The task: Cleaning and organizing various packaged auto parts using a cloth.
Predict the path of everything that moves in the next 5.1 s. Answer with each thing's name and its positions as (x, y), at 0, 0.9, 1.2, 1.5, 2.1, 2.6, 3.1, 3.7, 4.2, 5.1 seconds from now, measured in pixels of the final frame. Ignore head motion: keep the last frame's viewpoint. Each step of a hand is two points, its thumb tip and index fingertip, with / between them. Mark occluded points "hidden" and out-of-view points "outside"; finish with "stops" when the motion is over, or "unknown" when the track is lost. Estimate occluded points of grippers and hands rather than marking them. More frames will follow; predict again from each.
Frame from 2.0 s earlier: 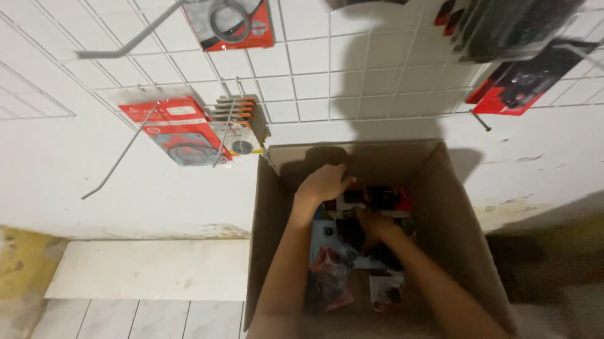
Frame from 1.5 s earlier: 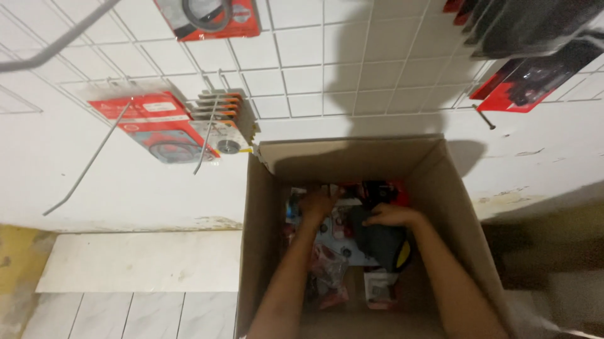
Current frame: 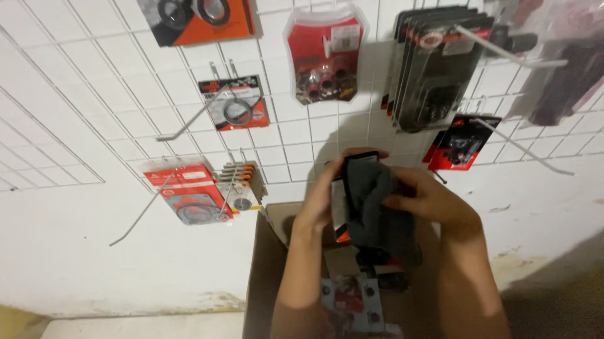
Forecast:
dark gray cloth with yellow trim: (377, 209) (358, 216) (368, 223) (371, 222) (396, 208) (379, 222) (396, 207) (382, 238) (358, 242) (395, 227)
chain blister pack with orange, white and black card: (347, 196) (354, 246) (362, 251) (365, 249) (377, 237) (370, 241) (380, 242) (349, 208) (332, 207) (363, 226)
left hand: (343, 156)/(380, 154) (326, 198)/(352, 190) (345, 208)/(354, 195) (358, 219)/(365, 201) (366, 195)/(383, 197) (361, 202)/(394, 191) (353, 213)/(364, 202) (323, 195)/(351, 186) (296, 185)/(339, 169) (329, 192)/(358, 180)
right hand: (385, 207)/(375, 185) (371, 234)/(361, 213) (381, 238)/(374, 222) (381, 237)/(371, 221) (402, 217)/(399, 207) (383, 234)/(378, 221) (401, 220)/(398, 204) (364, 260)/(360, 259) (381, 256)/(363, 250) (395, 228)/(386, 199)

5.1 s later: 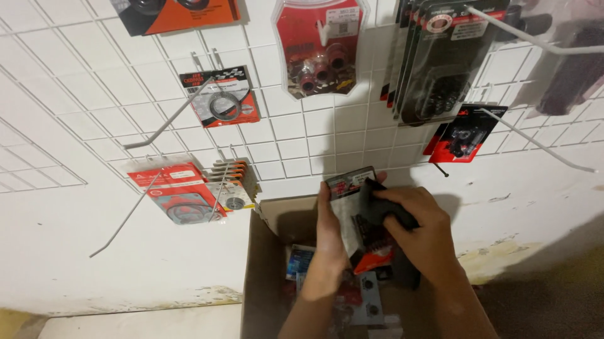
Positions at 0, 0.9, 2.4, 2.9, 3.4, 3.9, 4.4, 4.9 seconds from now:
dark gray cloth with yellow trim: (391, 222) (370, 219) (383, 216) (384, 216) (397, 230) (399, 229) (391, 239) (360, 224)
chain blister pack with orange, white and black card: (359, 221) (370, 228) (373, 239) (373, 248) (372, 241) (376, 236) (379, 236) (354, 230)
left hand: (323, 187)/(353, 175) (341, 194)/(369, 188) (348, 199)/(359, 195) (363, 205)/(384, 197) (353, 206)/(360, 198) (356, 211)/(361, 199) (374, 208)/(393, 205) (332, 196)/(354, 195)
right hand: (391, 222)/(382, 193) (385, 237)/(371, 227) (386, 224)/(383, 210) (383, 232)/(379, 206) (393, 226)/(392, 211) (401, 236)/(393, 220) (395, 238)/(386, 218) (368, 255)/(351, 247)

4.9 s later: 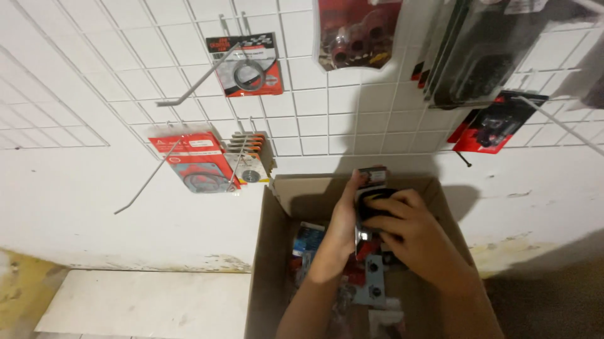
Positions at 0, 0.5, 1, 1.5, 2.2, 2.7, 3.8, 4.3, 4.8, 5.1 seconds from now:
dark gray cloth with yellow trim: (377, 207) (371, 225) (416, 234) (407, 233) (410, 231) (425, 230) (428, 218) (408, 211) (419, 224) (409, 229)
chain blister pack with orange, white and black card: (370, 213) (361, 196) (355, 197) (370, 205) (399, 222) (393, 226) (391, 222) (392, 219) (388, 219) (388, 223)
left hand: (352, 176)/(373, 178) (334, 164)/(354, 154) (322, 156)/(369, 151) (333, 159)/(360, 161) (377, 187)/(404, 184) (371, 187)/(379, 185) (367, 159)/(367, 182) (367, 178)/(394, 175) (367, 183)/(376, 174) (374, 182)/(383, 173)
right hand: (383, 238)/(367, 228) (381, 250)/(363, 244) (414, 225)/(402, 211) (401, 217)/(395, 202) (405, 231)/(397, 213) (421, 209)/(418, 195) (428, 209)/(422, 195) (416, 224)/(403, 204) (422, 215)/(412, 189) (408, 227)/(396, 203)

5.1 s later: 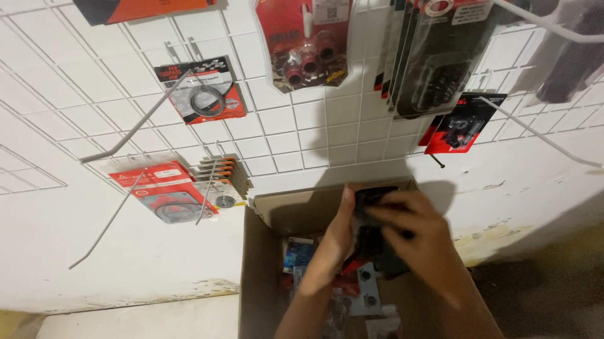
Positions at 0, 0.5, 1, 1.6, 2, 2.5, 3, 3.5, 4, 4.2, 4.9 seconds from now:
dark gray cloth with yellow trim: (387, 235) (396, 230) (385, 240) (383, 237) (382, 243) (404, 241) (393, 236) (385, 246) (390, 248) (401, 235) (388, 250)
left hand: (346, 193)/(357, 181) (350, 197)/(357, 188) (351, 196)/(360, 185) (355, 197)/(377, 185) (350, 197)/(378, 188) (342, 193)/(354, 186) (348, 195)/(377, 191) (349, 195)/(382, 192) (351, 194)/(384, 192) (352, 195)/(381, 186) (353, 194)/(382, 193)
right hand: (386, 233)/(371, 211) (396, 224)/(386, 203) (384, 239)/(370, 220) (384, 239)/(371, 219) (378, 243)/(363, 225) (402, 230)/(387, 210) (395, 234)/(381, 221) (387, 243)/(371, 230) (396, 244)/(376, 231) (402, 240)/(385, 225) (394, 246)/(378, 229)

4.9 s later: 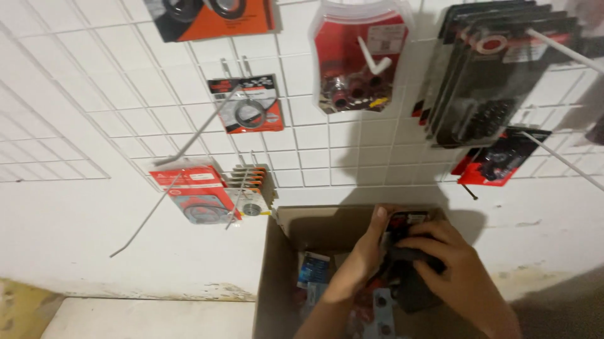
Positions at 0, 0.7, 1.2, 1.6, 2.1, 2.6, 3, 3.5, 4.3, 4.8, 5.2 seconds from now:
dark gray cloth with yellow trim: (412, 271) (423, 263) (399, 251) (400, 259) (403, 246) (430, 246) (425, 256) (415, 258) (423, 252) (401, 241) (388, 228)
chain blister pack with orange, white and black card: (396, 245) (395, 243) (395, 237) (393, 242) (396, 239) (394, 245) (395, 249) (400, 249) (390, 249) (386, 251) (372, 212)
left hand: (380, 210)/(410, 212) (378, 207)/(404, 205) (383, 202)/(408, 207) (380, 203)/(405, 201) (379, 203)/(406, 196) (371, 204)/(397, 201) (377, 208)/(377, 200) (378, 209)/(412, 210) (378, 210)/(405, 205) (379, 214)/(386, 203) (345, 194)/(369, 188)
right hand: (418, 268)/(402, 248) (425, 255)/(415, 232) (401, 265)/(388, 244) (409, 259)/(394, 238) (406, 251)/(395, 229) (432, 236)/(424, 212) (423, 246)/(414, 226) (411, 255)/(403, 232) (424, 239)/(421, 217) (402, 249)/(397, 227) (382, 277)/(371, 271)

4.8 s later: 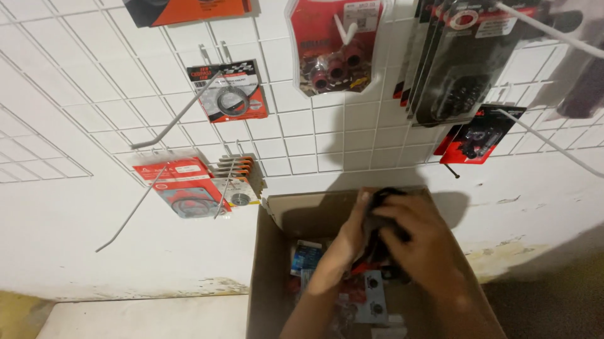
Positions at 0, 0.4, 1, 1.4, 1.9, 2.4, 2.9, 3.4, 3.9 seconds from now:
dark gray cloth with yellow trim: (383, 226) (371, 215) (363, 248) (416, 265) (381, 197) (366, 224) (380, 225) (389, 245) (390, 251)
chain blister pack with orange, white and black card: (370, 237) (355, 200) (344, 220) (386, 208) (371, 204) (364, 200) (349, 199) (375, 204) (394, 210)
left hand: (362, 202)/(369, 191) (328, 183)/(351, 177) (323, 195)/(342, 175) (373, 202)/(335, 151) (351, 210)/(355, 192) (334, 195)/(348, 188) (322, 193)/(342, 181) (348, 199)/(374, 189) (351, 207)/(376, 188)
right hand: (385, 233)/(379, 213) (367, 263)/(356, 257) (342, 272)/(342, 216) (398, 223)/(414, 177) (391, 223)/(376, 189) (385, 251)/(357, 226) (398, 245)/(378, 218) (382, 239)/(377, 202) (389, 242)/(381, 218)

